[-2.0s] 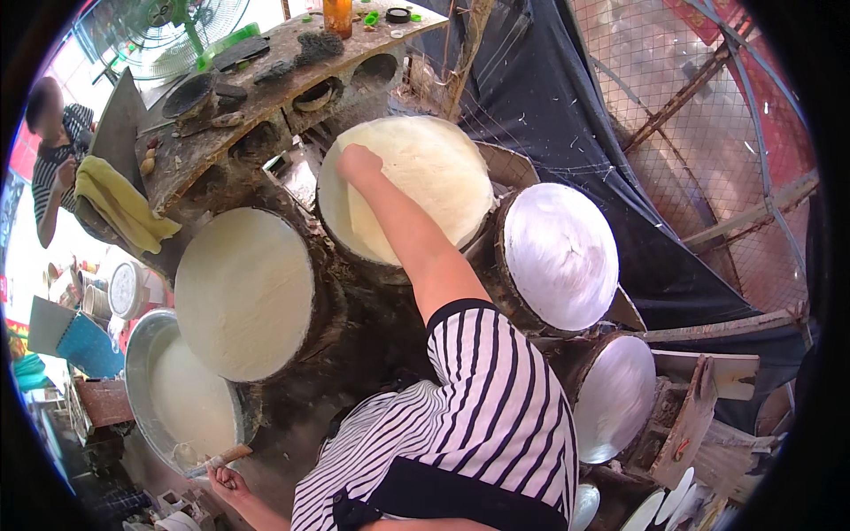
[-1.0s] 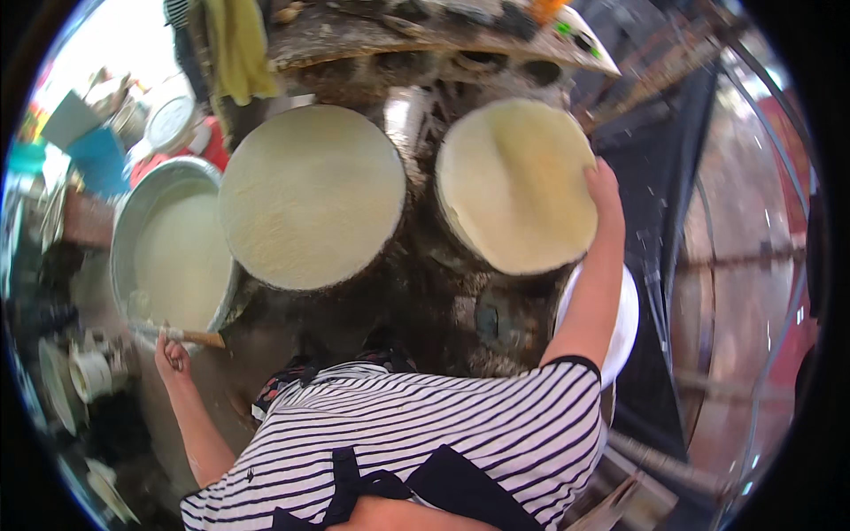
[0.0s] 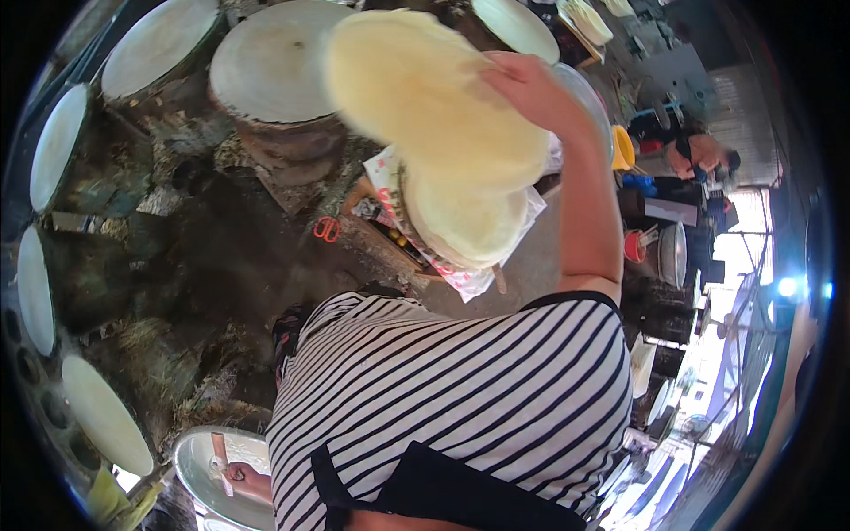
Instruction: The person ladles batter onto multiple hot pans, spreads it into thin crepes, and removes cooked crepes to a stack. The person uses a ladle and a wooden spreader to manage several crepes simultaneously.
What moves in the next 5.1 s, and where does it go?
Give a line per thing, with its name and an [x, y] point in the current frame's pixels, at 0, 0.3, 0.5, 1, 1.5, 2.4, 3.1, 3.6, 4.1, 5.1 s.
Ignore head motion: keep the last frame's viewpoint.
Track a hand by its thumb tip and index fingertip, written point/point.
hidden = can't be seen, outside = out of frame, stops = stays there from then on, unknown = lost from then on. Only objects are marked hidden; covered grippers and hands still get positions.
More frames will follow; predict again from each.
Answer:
large round cooked crepe: [432, 100] [526, 145] [476, 195] [481, 206] stops
metal ladle: [216, 470] [210, 457] [217, 462] [242, 481] [228, 459] [218, 433] outside [160, 501] [57, 87] [380, 47]
batter-coated wooden spreader: [222, 462] [215, 452] [221, 459] [257, 458] [241, 439] [191, 418] [130, 493] [115, 379] [278, 118] [380, 121]
left hand: [225, 469]/[231, 471] [218, 455]/[222, 459] [224, 462]/[227, 468] [255, 473]/[259, 478] [242, 438]/[239, 431] [224, 421]/[227, 421] outside [205, 520]/[216, 523] [25, 255]/[39, 281] [314, 74]/[329, 56]
right hand: [480, 80]/[470, 74] [505, 178]/[501, 173] [452, 232]/[449, 221] [404, 254]/[401, 229] [246, 426]/[252, 423] [177, 396]/[180, 395] [98, 439]/[105, 464] [157, 358]/[152, 356] [305, 201]/[301, 201] [330, 171]/[335, 166]

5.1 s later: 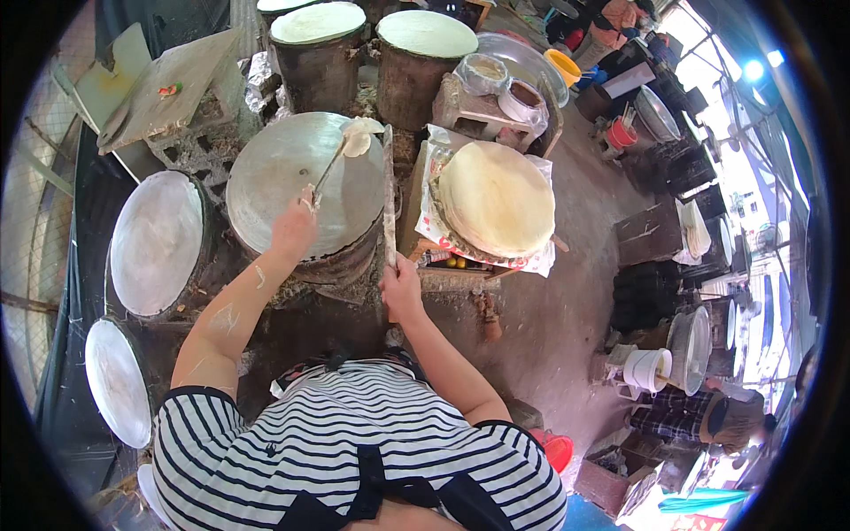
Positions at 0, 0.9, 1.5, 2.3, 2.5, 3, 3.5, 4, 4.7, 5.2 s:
metal ladle: [340, 154] [288, 127] [253, 141] [227, 161] [220, 166] [205, 180] [194, 197] [179, 207] [176, 238] [155, 248]
batter-coated wooden spreader: [389, 206] [370, 181] [362, 154] [335, 146] [307, 157] [297, 170] [283, 183] [290, 196] [316, 208] [272, 266]
left hand: [313, 212]/[310, 190] [280, 203]/[270, 178] [274, 202]/[273, 201] [254, 223]/[254, 226] [250, 227]/[251, 230] [244, 238]/[245, 243] [240, 253]/[241, 260] [224, 260]/[226, 267] [217, 296]/[220, 302] [185, 315]/[187, 319]
right hand: [388, 266]/[387, 260] [369, 237]/[369, 226] [366, 213]/[366, 204] [349, 198]/[349, 192] [332, 205]/[331, 198] [331, 206]/[328, 200] [338, 199]/[328, 194] [353, 195]/[340, 195] [386, 232]/[384, 228] [273, 307]/[264, 317]

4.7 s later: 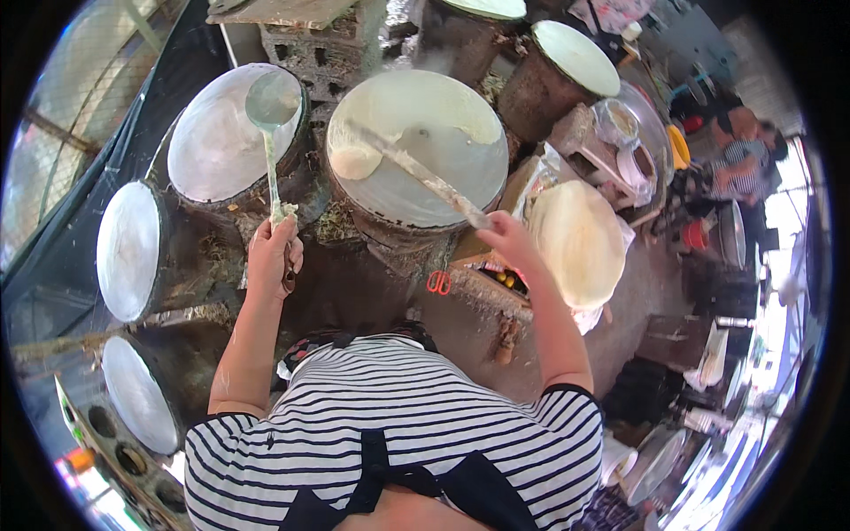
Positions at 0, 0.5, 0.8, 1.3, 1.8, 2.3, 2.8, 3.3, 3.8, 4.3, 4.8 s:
metal ladle: [271, 139] [241, 139] [259, 137] [290, 141] [335, 154] [367, 156] [401, 156] [396, 151] [359, 147] [374, 146] [393, 152]
batter-coated wooden spreader: [422, 174] [355, 210] [349, 194] [367, 212] [402, 223] [440, 218] [462, 199] [455, 197] [476, 159] [488, 160] [464, 150]
left hand: [291, 218]/[289, 224] [244, 221]/[245, 225] [256, 219]/[256, 223] [283, 224]/[282, 228] [323, 234]/[318, 242] [356, 240]/[350, 249] [388, 239]/[382, 250] [391, 237]/[385, 247] [361, 228]/[358, 240] [371, 225]/[368, 232] [385, 229]/[380, 238]
right hand: [479, 231]/[478, 226] [336, 250]/[322, 254] [334, 234]/[322, 243] [363, 245]/[350, 263] [397, 265]/[388, 281] [436, 263]/[432, 277] [463, 253]/[465, 249] [472, 257]/[470, 238] [503, 212]/[501, 207] [491, 218]/[498, 195] [471, 218]/[479, 195]

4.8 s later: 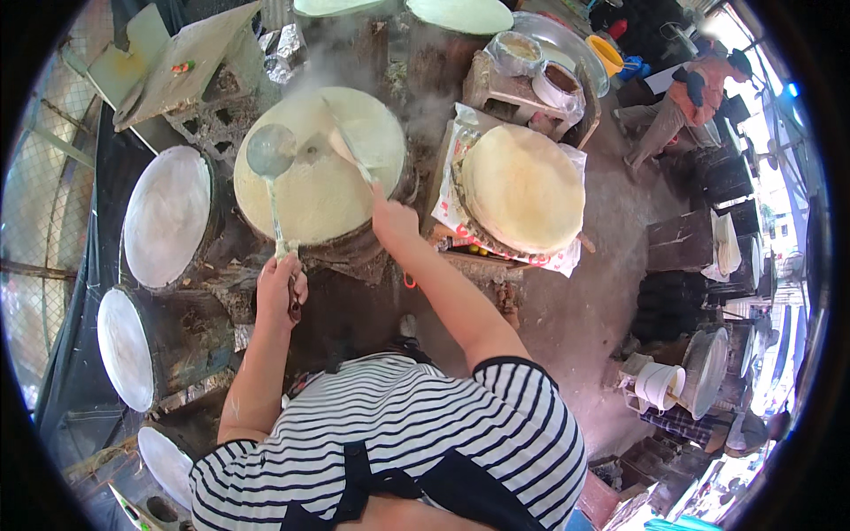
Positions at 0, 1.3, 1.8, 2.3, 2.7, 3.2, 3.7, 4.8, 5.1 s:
metal ladle: [272, 186] [271, 158] [240, 213] [186, 213] [286, 470] [469, 507] [471, 500] [446, 480] [471, 499]
batter-coated wooden spreader: [352, 150] [366, 224] [288, 193] [332, 188] [246, 295] [499, 508] [534, 480] [535, 459] [535, 459]
brown wooden spreader: hidden hidden hidden hidden hidden [521, 490] [521, 490] [516, 469] [524, 482]
left hand: [293, 255]/[294, 264] [275, 223]/[266, 210] [221, 236]/[220, 251] [202, 312]/[214, 296] [355, 485]/[350, 466] [477, 485]/[476, 481] [473, 478]/[471, 474] [453, 449]/[452, 449] [470, 479]/[467, 478]
right hand: [385, 208]/[385, 184] [361, 272]/[376, 251] [307, 266]/[313, 246] [398, 218]/[387, 196] [336, 296]/[327, 291] [491, 501]/[495, 493] [533, 479]/[534, 477] [509, 458]/[507, 453] [519, 470]/[519, 465]

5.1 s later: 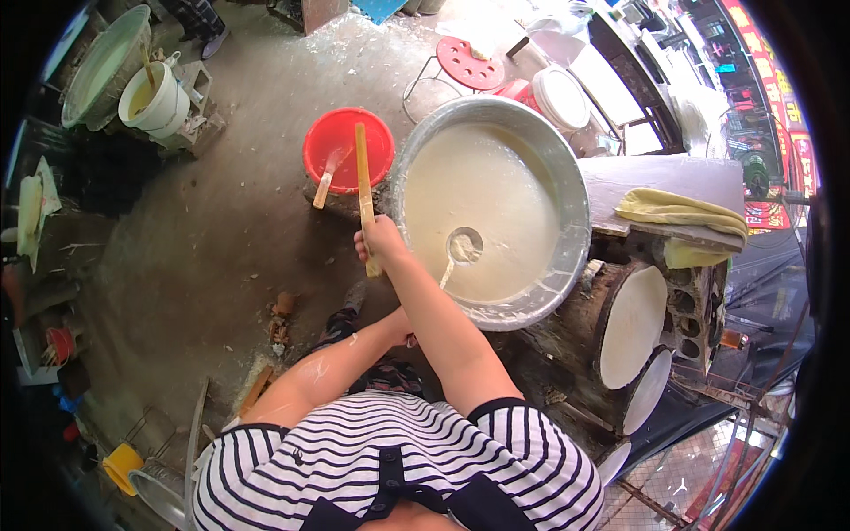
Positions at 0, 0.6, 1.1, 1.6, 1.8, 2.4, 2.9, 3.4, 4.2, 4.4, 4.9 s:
metal ladle: [456, 259] [482, 289] [486, 265] [502, 258] [511, 269] [689, 343] [524, 287] [505, 278] [654, 307] [601, 329] [618, 485]
brown wooden spreader: [365, 196] [531, 294] [536, 313] [547, 306] [545, 312] [697, 347] [582, 332] [545, 322] [666, 351] [671, 368] [559, 503]
left hand: [442, 316]/[444, 320] [459, 321]/[456, 327] [468, 300]/[464, 309] [491, 292]/[488, 300] [502, 289]/[500, 295] [646, 366]/[635, 379] [505, 307]/[501, 315] [494, 295]/[492, 302] [615, 318]/[614, 337] [565, 337]/[561, 357] [617, 480]/[610, 483]
right hand: [364, 224]/[359, 224] [536, 358]/[521, 360] [554, 344]/[554, 345] [558, 341]/[554, 343] [558, 346]/[554, 345] [690, 393]/[685, 384] [595, 369]/[592, 365] [554, 349]/[551, 348] [657, 403]/[664, 394] [623, 424]/[633, 419] [513, 507]/[513, 500]

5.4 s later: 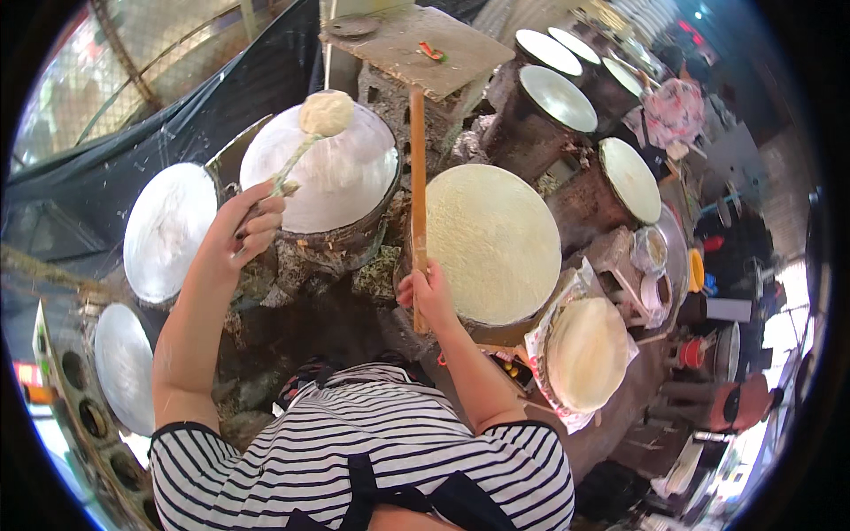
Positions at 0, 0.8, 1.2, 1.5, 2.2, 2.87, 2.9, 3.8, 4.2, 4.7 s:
metal ladle: [308, 141] [356, 143] [347, 132] [336, 113] [287, 104] [247, 131] [248, 131] [217, 147] [212, 156] [206, 158]
brown wooden spreader: [418, 199] [370, 216] [368, 194] [367, 172] [357, 149] [350, 152] [347, 145] [337, 138] [326, 128] [314, 137]
left hand: [269, 182]/[261, 202] [320, 190]/[321, 171] [308, 185]/[311, 161] [306, 173]/[306, 151] [284, 176]/[287, 173] [250, 202]/[253, 197] [250, 203]/[253, 198] [233, 212]/[235, 210] [231, 218]/[232, 219] [227, 222]/[226, 220]
right hand: [416, 270]/[413, 269] [351, 268]/[358, 254] [348, 252]/[360, 235] [345, 236]/[355, 220] [341, 210]/[349, 198] [343, 204]/[351, 192] [343, 203]/[349, 192] [359, 182]/[359, 166] [364, 180]/[360, 170] [374, 166]/[363, 156]

